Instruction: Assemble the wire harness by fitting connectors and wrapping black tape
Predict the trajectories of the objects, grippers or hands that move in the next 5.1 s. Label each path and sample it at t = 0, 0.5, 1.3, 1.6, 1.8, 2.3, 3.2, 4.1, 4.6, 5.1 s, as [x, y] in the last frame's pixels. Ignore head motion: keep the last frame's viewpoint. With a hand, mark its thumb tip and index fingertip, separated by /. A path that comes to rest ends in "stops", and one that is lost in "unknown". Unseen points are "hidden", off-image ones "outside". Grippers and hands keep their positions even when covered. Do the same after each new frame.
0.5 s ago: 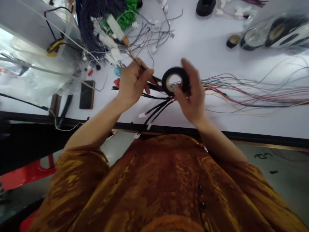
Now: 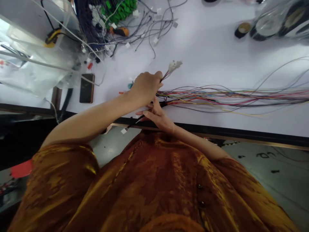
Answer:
multicolored wire harness with connectors: [174, 97] [176, 103] [181, 104] [178, 98] [178, 98] [182, 93] [179, 96] [183, 94] [185, 97] [184, 97]
large black tape roll: [153, 104] [160, 84] [170, 94] [174, 83] [177, 75] [191, 67] stops
left hand: [161, 86]/[159, 85] [151, 90]/[151, 95] [162, 92]/[163, 94] [159, 88]/[160, 91] [157, 87]/[158, 91] [147, 80]/[147, 87] [150, 82]/[150, 87] [147, 84]/[146, 84] [147, 90]/[146, 92] [155, 92]/[153, 93]
right hand: [143, 111]/[141, 99] [160, 93]/[161, 88] [167, 95]/[166, 93] [155, 105]/[155, 108] [167, 74]/[169, 77] [159, 92]/[159, 93] [156, 92]/[156, 94] [261, 93]/[261, 89] outside [275, 94]/[277, 93]

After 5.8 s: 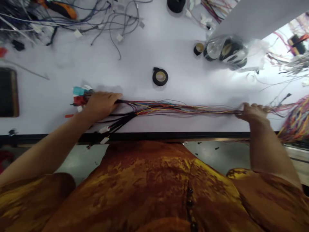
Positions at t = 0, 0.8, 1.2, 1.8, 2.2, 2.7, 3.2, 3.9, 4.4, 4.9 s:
multicolored wire harness with connectors: [154, 108] [154, 108] [149, 108] [147, 108] [156, 107] [148, 109] [148, 106] [165, 105] [164, 105] [163, 105]
large black tape roll: [160, 77] [160, 77] [160, 77] [130, 90] [126, 110] [123, 94] [122, 112] [139, 100] [127, 98] [140, 109]
left hand: [117, 104]/[120, 97] [119, 107]/[118, 106] [118, 98]/[116, 99] [118, 100]/[116, 99] [118, 97]/[116, 96] [121, 102]/[120, 100] [120, 94]/[116, 96] [120, 97]/[116, 98] unknown
right hand: [231, 111]/[242, 103] [125, 100]/[128, 99] [145, 82]/[148, 78] [125, 79]/[126, 84] [123, 100]/[120, 101] [125, 89]/[127, 92] [125, 119]/[123, 103] [138, 98]/[134, 88] [132, 93]/[132, 93] [140, 106]/[137, 97]

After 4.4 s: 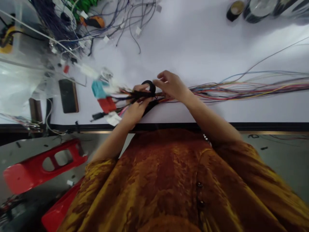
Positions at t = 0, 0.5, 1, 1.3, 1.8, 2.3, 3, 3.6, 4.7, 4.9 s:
multicolored wire harness with connectors: [188, 92] [186, 92] [185, 93] [185, 93] [173, 98] [185, 98] [187, 101] [171, 98] [176, 93] [172, 94]
large black tape roll: [149, 87] [161, 95] [154, 100] [145, 98] [157, 83] [149, 86] [149, 86] [149, 86] [157, 82] [153, 84]
right hand: [153, 84]/[153, 84] [161, 95]/[158, 86] [158, 96]/[154, 94] [148, 92]/[147, 89] [168, 84]/[169, 79] [160, 101]/[160, 94] [157, 103]/[156, 98] [172, 100]/[171, 94] [201, 76]/[198, 78] [152, 80]/[156, 87]

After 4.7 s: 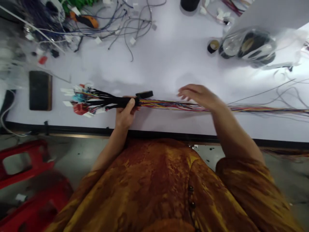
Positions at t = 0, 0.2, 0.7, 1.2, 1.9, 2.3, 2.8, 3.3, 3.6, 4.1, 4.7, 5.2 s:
multicolored wire harness with connectors: [162, 104] [158, 106] [162, 107] [146, 108] [155, 105] [172, 109] [151, 108] [156, 113] [161, 113] [161, 113] [172, 109] [155, 109]
large black tape roll: [144, 95] [141, 95] [137, 112] [135, 118] [135, 115] [134, 114] [135, 103] [131, 107] [129, 107] [130, 99] [136, 108] [133, 115]
left hand: [135, 100]/[133, 99] [136, 100]/[134, 99] [135, 97]/[132, 99] [133, 107]/[132, 104] [133, 101]/[132, 103] [138, 98]/[135, 100] [143, 101]/[142, 101] [139, 105]/[140, 106] [143, 110]/[144, 109] [144, 112]/[144, 109] [133, 104]/[133, 106] [133, 100]/[135, 104]
right hand: [185, 93]/[182, 94] [141, 89]/[144, 96] [141, 117]/[141, 99] [145, 113]/[140, 112] unknown

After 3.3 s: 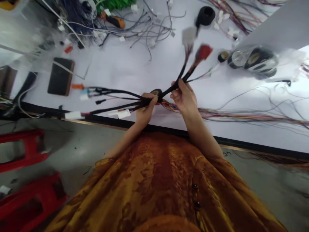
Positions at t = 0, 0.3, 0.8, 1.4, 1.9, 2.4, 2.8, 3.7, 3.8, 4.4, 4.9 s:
multicolored wire harness with connectors: [171, 107] [175, 108] [176, 107] [187, 105] [171, 104] [174, 104] [168, 109] [170, 113] [171, 114] [175, 117] [171, 112]
large black tape roll: [156, 95] [153, 96] [149, 93] [161, 99] [154, 105] [170, 87] [150, 94] [148, 103] [150, 105] [166, 104] [173, 101]
left hand: [158, 98]/[157, 99] [159, 103]/[160, 102] [160, 105]/[160, 102] [151, 97]/[149, 99] [153, 92]/[151, 98] [151, 95]/[149, 97] [153, 97]/[149, 101] [159, 111]/[156, 113] [159, 112]/[157, 112] [156, 98]/[157, 98] [157, 97]/[153, 98]
right hand: [175, 77]/[175, 83] [176, 91]/[177, 99] [151, 93]/[148, 92] [157, 99]/[153, 91] [166, 99]/[160, 97] [165, 91]/[163, 87] [149, 93]/[149, 90] [156, 104]/[159, 100] [156, 104]/[157, 100] [161, 109]/[155, 106] [168, 113]/[162, 105]

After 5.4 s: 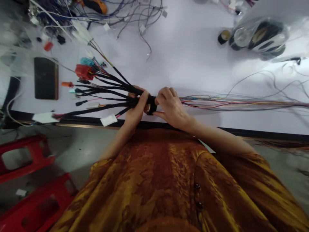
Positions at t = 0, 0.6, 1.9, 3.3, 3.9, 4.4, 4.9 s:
multicolored wire harness with connectors: [183, 102] [173, 104] [180, 109] [190, 96] [188, 94] [187, 100] [188, 98]
large black tape roll: [151, 105] [163, 88] [169, 95] hidden [182, 79] stops
small black tape roll: [224, 37] [224, 37] [224, 37] [224, 37] [224, 37] [224, 37] [216, 42]
left hand: [148, 91]/[145, 94] [149, 91]/[147, 97] [165, 102]/[159, 98] [156, 91]/[153, 90] [158, 96]/[154, 95] [161, 103]/[158, 102] [158, 101]/[159, 100]
right hand: [155, 109]/[153, 100] [161, 92]/[157, 92] [163, 99]/[161, 94] [164, 89]/[170, 71] [200, 94]/[202, 90] [247, 65]/[241, 59] [218, 46]/[213, 54]

